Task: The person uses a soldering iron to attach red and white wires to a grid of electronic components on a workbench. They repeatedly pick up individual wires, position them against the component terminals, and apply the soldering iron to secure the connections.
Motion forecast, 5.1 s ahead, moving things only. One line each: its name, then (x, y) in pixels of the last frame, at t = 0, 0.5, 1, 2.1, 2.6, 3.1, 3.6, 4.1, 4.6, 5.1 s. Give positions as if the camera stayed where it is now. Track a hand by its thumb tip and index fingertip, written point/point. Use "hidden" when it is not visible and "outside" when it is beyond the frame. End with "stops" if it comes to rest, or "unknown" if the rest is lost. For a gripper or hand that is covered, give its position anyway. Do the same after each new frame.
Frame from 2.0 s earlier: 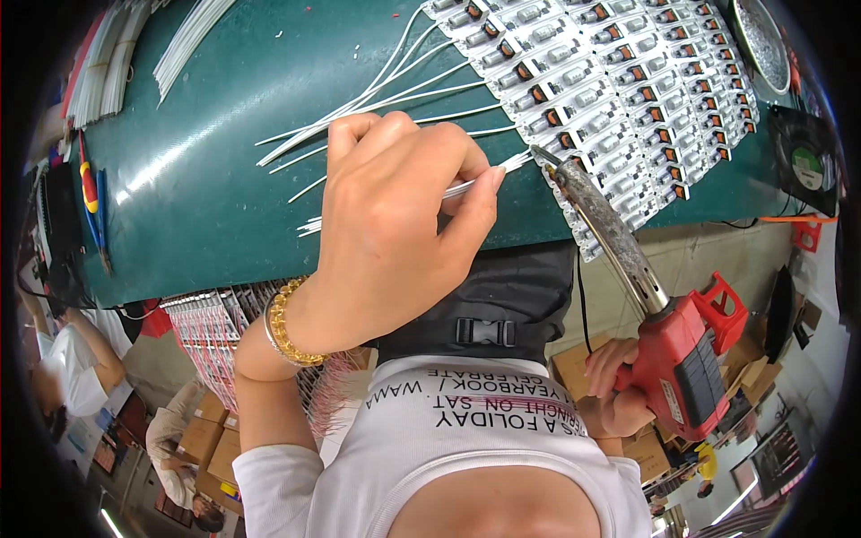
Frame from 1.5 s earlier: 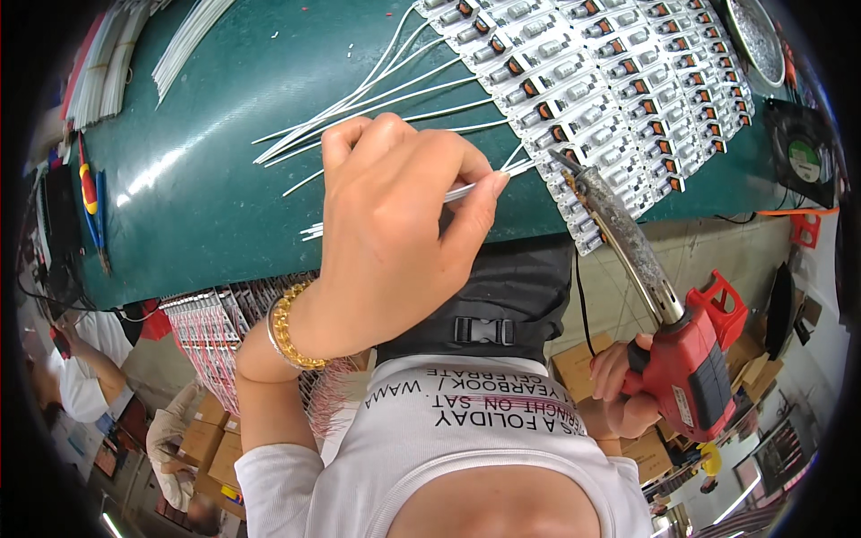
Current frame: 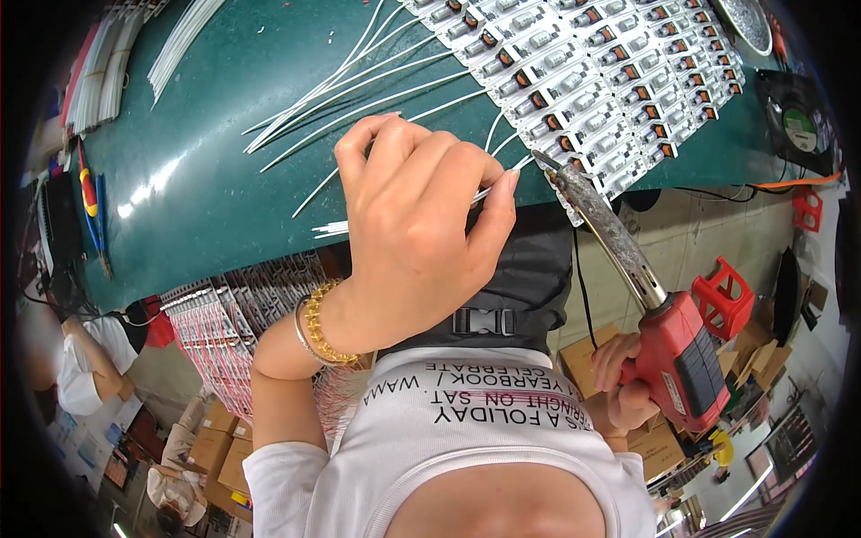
red soldering gun: (671, 343) (691, 346) (676, 357) (679, 362) (695, 360) (714, 316) (715, 314) (684, 369) (672, 372) (713, 352)
small bunch of white wires: (474, 198) (473, 194) (492, 204) (486, 225) (498, 223) hidden hidden hidden hidden hidden
single white wire: hidden hidden hidden hidden hidden hidden (202, 9) (486, 259) (489, 258) (496, 256)
left hand: (492, 177)/(487, 184) (496, 177)/(493, 182) (512, 186)/(508, 194) (520, 207)/(520, 206) (531, 204)/(533, 203) (226, 11)/outside outside (505, 244)/(501, 246) (507, 241)/(502, 240) (502, 244)/(509, 232)
right hand: (622, 392)/(634, 321) (652, 412)/(651, 309) (653, 412)/(649, 347) (643, 414)/(638, 341) (660, 415)/(656, 322) (687, 368)/(674, 286) (689, 366)/(669, 286) (665, 432)/(654, 342) (626, 424)/(640, 352) (678, 409)/(674, 313)

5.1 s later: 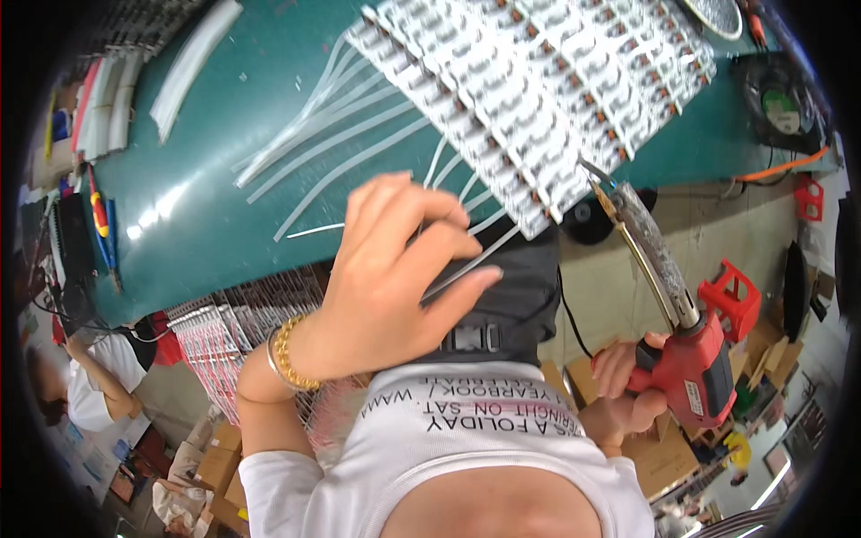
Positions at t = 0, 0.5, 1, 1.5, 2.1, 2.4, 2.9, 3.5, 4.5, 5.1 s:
red soldering gun: (694, 359) (703, 297) (705, 271) (706, 270) (710, 265) (709, 262) (710, 257) (691, 259) (635, 198) (667, 248)
single white wire: (460, 272) (442, 286) stops
small bunch of red wires: hidden hidden hidden outside outside outside outside (286, 86) (300, 110) (305, 96)
left hand: (463, 260)/(463, 248) outside outside outside outside outside outside (324, 46)/(312, 51) (348, 73)/(329, 77) (343, 67)/(335, 67)
right hand: (658, 418)/(652, 322) (681, 349)/(662, 268) (683, 317)/(663, 249) (682, 311)/(663, 248) (682, 303)/(666, 244) (682, 299)/(666, 240) (686, 297)/(668, 234) (650, 342)/(641, 208) (548, 304)/(582, 223) (577, 353)/(604, 235)

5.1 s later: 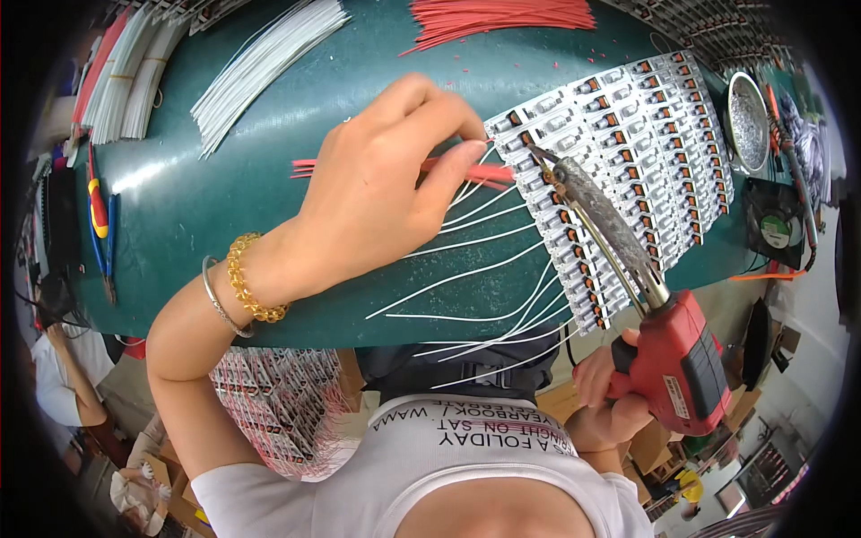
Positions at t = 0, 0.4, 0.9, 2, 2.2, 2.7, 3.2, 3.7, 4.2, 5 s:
red soldering gun: (674, 347) (663, 333) (660, 345) (657, 345) (657, 346) (663, 353) (653, 361) (655, 370) stops
small bunch of red wires: (417, 168) (412, 177) (411, 178) (421, 191) (419, 193) (421, 192) (428, 205) (424, 207) (431, 221) (430, 220)
left hand: (467, 151)/(458, 147) (465, 162)/(454, 158) (463, 164)/(454, 160) (474, 178)/(467, 173) (472, 178)/(466, 175) (475, 179)/(472, 170) (483, 199)/(477, 194) (482, 200)/(476, 194) (489, 220)/(489, 212) (501, 215)/(495, 209)
right hand: (607, 417)/(626, 325) (636, 407)/(614, 319) (594, 407)/(609, 327) (621, 411)/(612, 333) (596, 398)/(612, 342) (615, 418)/(621, 335) (621, 423)/(610, 341) (623, 438)/(618, 346) (629, 419)/(612, 353) (617, 425)/(619, 353)

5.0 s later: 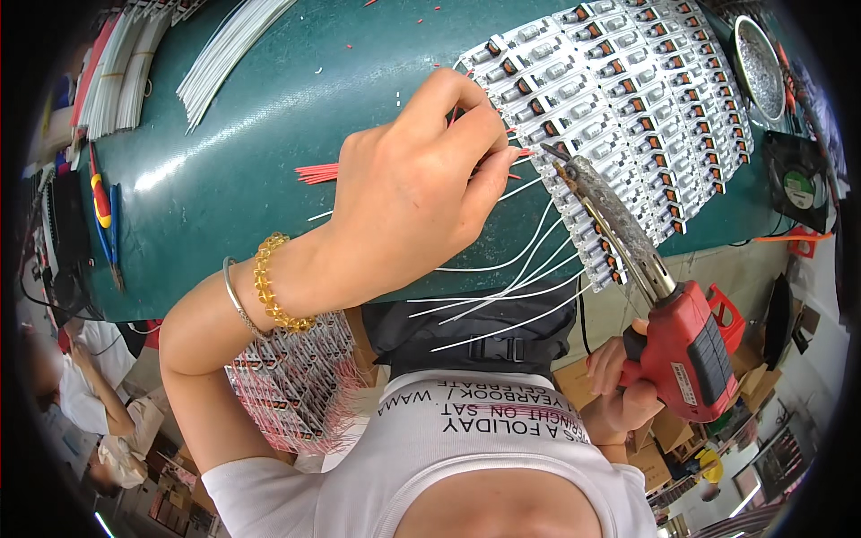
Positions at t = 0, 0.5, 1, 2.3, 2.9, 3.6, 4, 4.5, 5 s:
red soldering gun: (681, 336) (691, 353) (670, 346) (677, 364) (686, 365) (667, 366) (672, 367) (658, 356) (682, 364)
small bunch of red wires: (414, 165) (430, 185) (430, 190) (443, 205) (440, 213) (482, 229) stops
left hand: (493, 156)/(485, 149) (499, 179)/(493, 172) (492, 181)/(485, 180) (509, 196)/(507, 190) (492, 205)/(496, 196) (522, 214)/(521, 211) stops
right hand: (636, 398)/(639, 316) (657, 416)/(644, 315) (622, 402)/(625, 336) (618, 412)/(638, 342) (655, 423)/(645, 326) (641, 421)/(630, 343) (642, 423)/(631, 343) (607, 401)/(624, 343) (654, 417)/(641, 326)

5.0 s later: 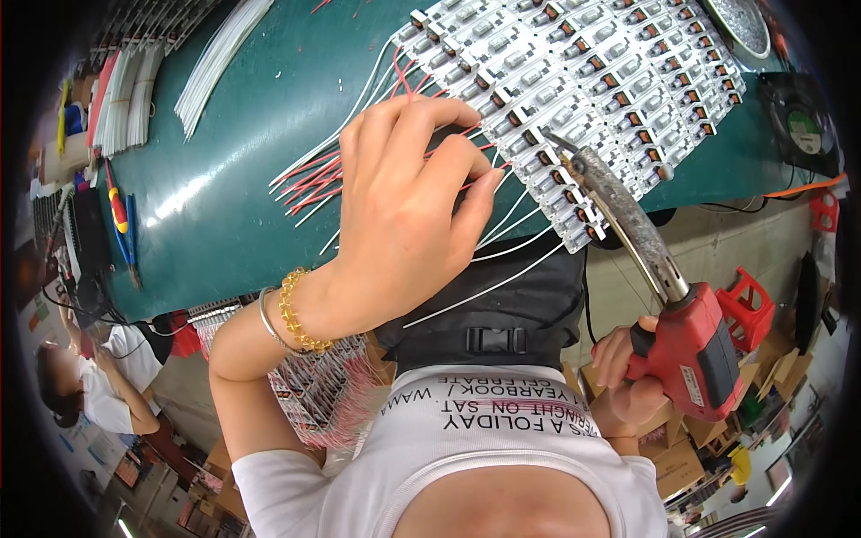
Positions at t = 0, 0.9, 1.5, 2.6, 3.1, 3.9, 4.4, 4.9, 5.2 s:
red soldering gun: (690, 338) (714, 317) (718, 323) (692, 368) (698, 371) (688, 384) (678, 373) (685, 370) (683, 391)
small bunch of red wires: hidden outside (399, 129) (435, 217) (435, 216) (460, 239) (459, 235) (450, 241) (465, 243)
left hand: (475, 173)/(469, 168) outside (437, 115)/(425, 116) (486, 197)/(475, 207) (472, 201)/(464, 208) (503, 219)/(490, 231) (504, 216)/(490, 224) (503, 213)/(491, 226) (501, 230)/(494, 232)
right hand: (657, 402)/(641, 296) (683, 368)/(675, 290) (690, 385)/(669, 290) (657, 436)/(665, 329) (663, 433)/(665, 329) (634, 436)/(644, 349) (644, 431)/(643, 327) (630, 428)/(645, 343) (648, 456)/(654, 350)

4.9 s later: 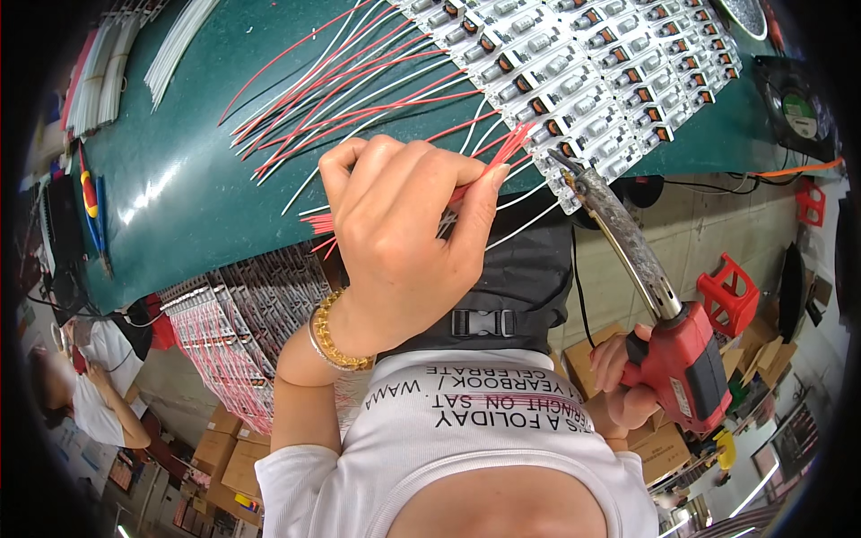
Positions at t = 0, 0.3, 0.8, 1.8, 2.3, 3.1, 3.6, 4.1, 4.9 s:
red soldering gun: (683, 352) (683, 374) (671, 369) (671, 369) (682, 376) (676, 385) (727, 361) (826, 177) (732, 99)
small bunch of red wires: (437, 200) (454, 202) (458, 215) (462, 220) (464, 220) (475, 232) (466, 234) outside outside
left hand: (497, 171)/(484, 183) (494, 189)/(487, 189) (498, 203)/(493, 202) (511, 214)/(506, 223) (512, 212)/(506, 219) (525, 234)/(525, 232) (520, 230)/(519, 219) outside outside
right hand: (628, 412)/(641, 324) (647, 442)/(652, 330) (616, 403)/(638, 333) (634, 423)/(637, 339) (648, 446)/(655, 336) (648, 438)/(646, 353) (691, 417)/(717, 311) (828, 252)/(782, 154) (743, 152)/(682, 122)

